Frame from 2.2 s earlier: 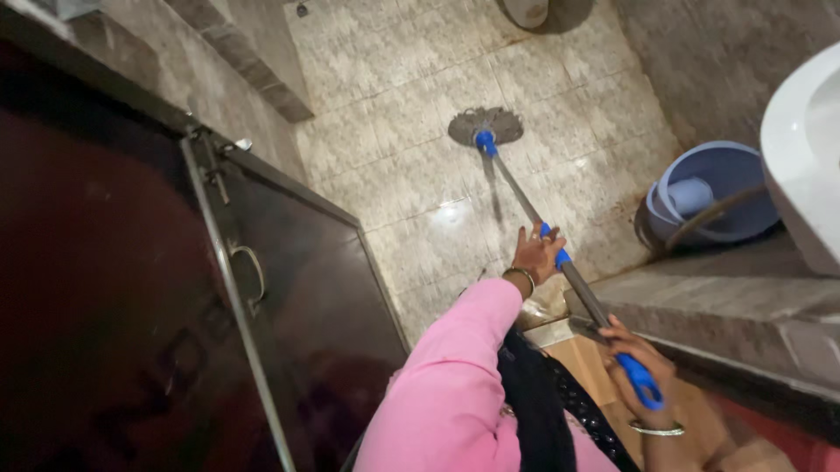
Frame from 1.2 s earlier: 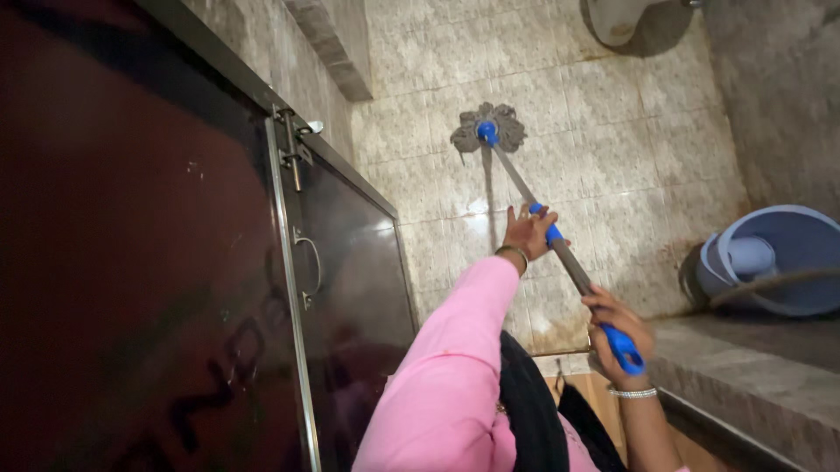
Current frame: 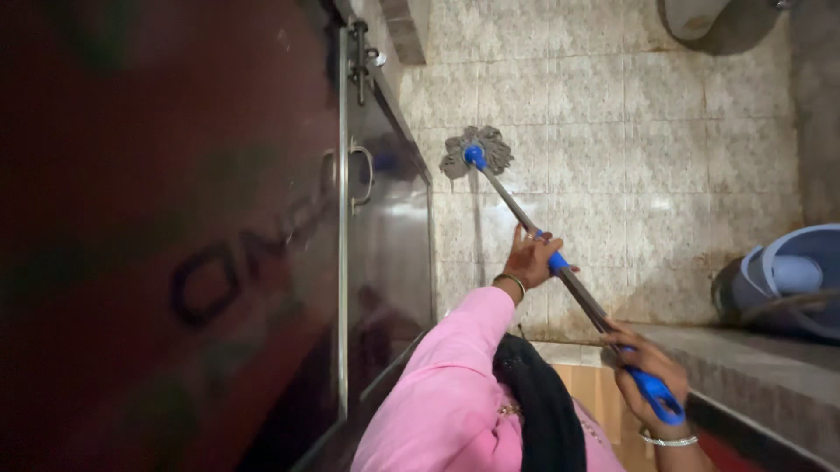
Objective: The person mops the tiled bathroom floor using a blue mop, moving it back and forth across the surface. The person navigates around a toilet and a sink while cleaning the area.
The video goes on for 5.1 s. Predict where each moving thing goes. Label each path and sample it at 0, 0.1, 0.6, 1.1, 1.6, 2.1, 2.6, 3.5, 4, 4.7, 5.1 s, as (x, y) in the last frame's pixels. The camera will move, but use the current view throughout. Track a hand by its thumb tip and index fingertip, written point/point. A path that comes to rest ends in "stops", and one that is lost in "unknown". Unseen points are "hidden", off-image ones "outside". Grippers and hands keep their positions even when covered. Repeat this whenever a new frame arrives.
blue-handled mop with gray string head: (537, 232) (524, 202) (506, 178) (584, 293) (591, 258) (570, 187) (598, 314) (684, 223) (661, 305) (709, 277) (734, 225)
left hand: (577, 272)/(558, 248) (562, 240)/(544, 218) (537, 215)/(525, 189) (613, 340)/(621, 304) (617, 303)/(618, 281) (579, 235)/(583, 200) (608, 363)/(628, 318) (663, 277)/(684, 250) (646, 360)/(667, 329) (683, 332)/(702, 308) (698, 268)/(721, 257)
right hand: (618, 365)/(618, 361) (601, 314)/(599, 311) (570, 284)/(567, 279) outside (679, 407)/(677, 400) (607, 309)/(607, 300) outside (692, 344)/(699, 334) outside/(687, 466) (720, 413)/(726, 408) (707, 346)/(722, 339)

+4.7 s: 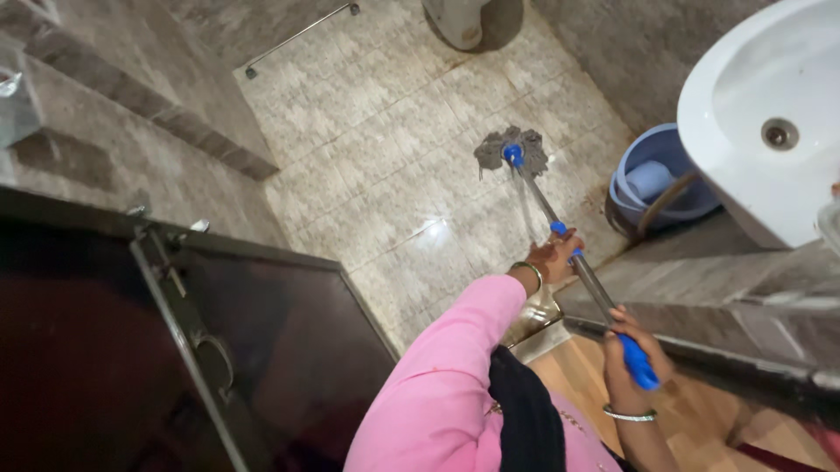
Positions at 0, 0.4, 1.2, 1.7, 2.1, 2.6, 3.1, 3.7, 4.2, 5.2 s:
blue-handled mop with gray string head: (558, 227) (553, 177) (529, 288) (469, 179) (479, 208) (480, 308) (425, 202) (434, 254) (430, 297) (410, 285)
left hand: (579, 272)/(580, 246) (560, 216)/(570, 198) (564, 325)/(562, 302) (491, 205)/(492, 188) (521, 238)/(509, 220) (539, 330)/(517, 315) (473, 225)/(455, 211) (493, 271)/(468, 259) (492, 306)/(473, 297) (473, 293)/(446, 286)
right hand: (614, 332)/(613, 327) (584, 282)/(588, 271) (629, 420)/(629, 418) (510, 271)/(507, 259) (560, 310)/(554, 298) (600, 431)/(588, 426) (496, 282)/(491, 275) (533, 344)/(525, 339) (545, 384)/(542, 384) (518, 359)/(513, 356)

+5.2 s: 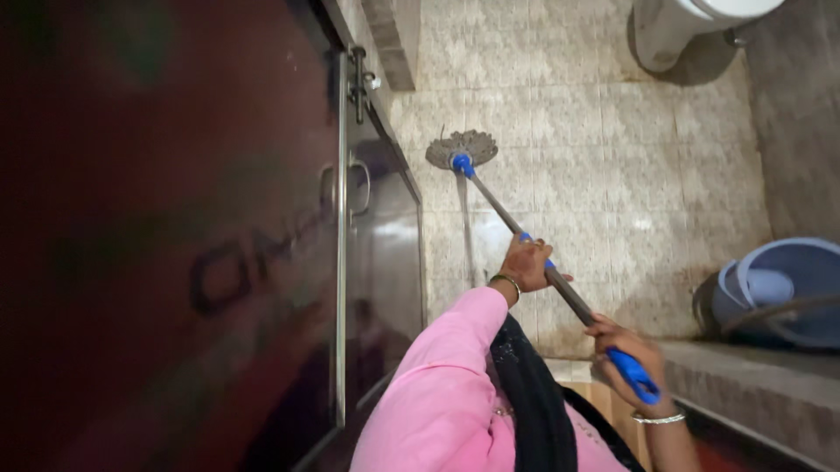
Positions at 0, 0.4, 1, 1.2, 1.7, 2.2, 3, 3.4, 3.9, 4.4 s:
blue-handled mop with gray string head: (524, 237) (518, 266) (486, 172) (507, 203) (588, 295) (587, 195) (629, 329) (648, 289) (648, 229) (659, 348)
left hand: (572, 281)/(543, 261) (570, 309)/(543, 292) (515, 212)/(497, 185) (541, 246)/(521, 214) (619, 349)/(625, 305) (598, 244)/(596, 209) (656, 387)/(647, 330) (649, 342)/(655, 307) (637, 275)/(649, 245) (650, 396)/(670, 365)
right hand: (603, 356)/(600, 349) (610, 387)/(611, 383) (540, 264)/(540, 254) (570, 312)/(569, 303) (694, 460)/(701, 452) (639, 300)/(643, 293) outside (696, 432)/(708, 427) (656, 339)/(668, 330) outside

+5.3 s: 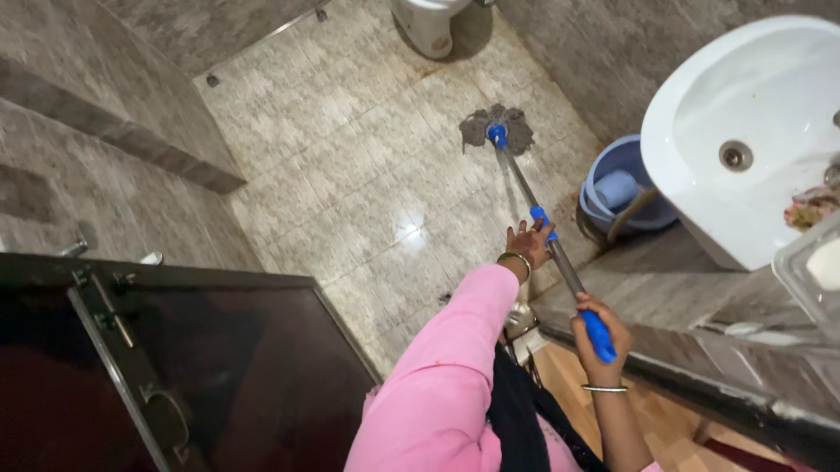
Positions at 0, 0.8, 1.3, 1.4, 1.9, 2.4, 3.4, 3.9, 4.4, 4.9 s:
blue-handled mop with gray string head: (537, 212) (550, 298) (555, 209) (557, 218) (536, 331) (481, 229) (483, 332) (402, 224) (422, 268) (433, 335)
left hand: (552, 255)/(554, 223) (567, 332)/(574, 304) (567, 245)/(576, 221) (567, 251)/(580, 224) (575, 373)/(568, 341) (509, 259)/(505, 233) (540, 355)/(522, 331) (448, 244)/(429, 222) (478, 283)/(453, 267) (501, 334)/(478, 328)
right hand: (577, 314)/(581, 305) (598, 428)/(609, 422) (590, 303)/(593, 300) (589, 319)/(594, 316) outside (536, 317)/(536, 311) (605, 455)/(592, 441) (461, 309)/(456, 299) (509, 359)/(503, 353) (561, 419)/(551, 412)

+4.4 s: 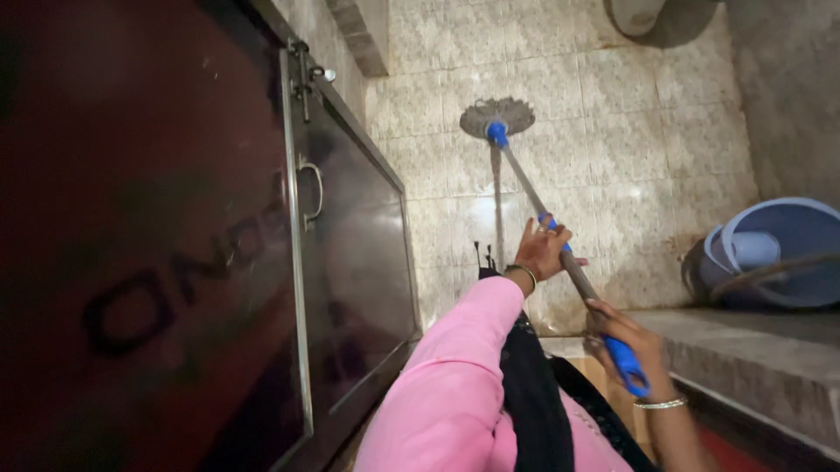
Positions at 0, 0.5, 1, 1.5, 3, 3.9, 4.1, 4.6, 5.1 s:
blue-handled mop with gray string head: (545, 219) (531, 280) (484, 154) (507, 214) (539, 264) (536, 157) (542, 170) (597, 305) (615, 229)
left hand: (586, 262)/(565, 238) (590, 316)/(566, 301) (521, 189)/(503, 168) (560, 245)/(533, 232) (583, 308)/(578, 266) (550, 194)/(547, 163) (557, 211)/(551, 178) (615, 364)/(625, 318) (622, 282)/(630, 256)
right hand: (597, 338)/(597, 329) (639, 411)/(634, 398) (533, 241)/(531, 233) (601, 320)/(595, 312) (636, 400)/(640, 386) (574, 249)/(580, 240) (579, 269)/(586, 259) outside/(675, 465) (653, 349)/(662, 342)

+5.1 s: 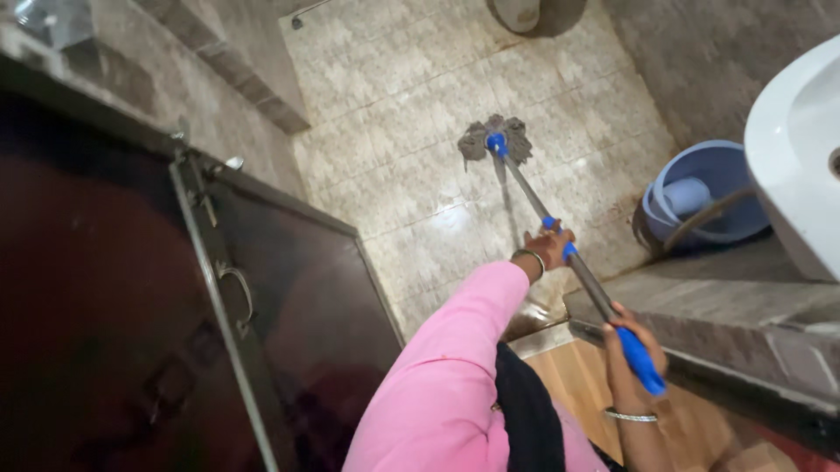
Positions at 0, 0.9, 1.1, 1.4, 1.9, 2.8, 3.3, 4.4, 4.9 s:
blue-handled mop with gray string head: (549, 223) (594, 320) (606, 316) (616, 231) (625, 223) (536, 209) (532, 174) (573, 111) (580, 126)
left hand: (574, 267)/(574, 239) (618, 368)/(617, 334) (625, 363)/(633, 334) (625, 270)/(638, 248) (637, 253)/(639, 236) (556, 245)/(554, 221) (551, 216)/(546, 184) (585, 156)/(592, 131) (597, 185)/(602, 162)
right hand: (611, 329)/(617, 321) outside outside/(682, 471) (667, 338)/(672, 331) (677, 332)/(682, 319) (588, 308)/(587, 300) (575, 269)/(576, 256) (589, 185)/(592, 178) (616, 217)/(622, 208)

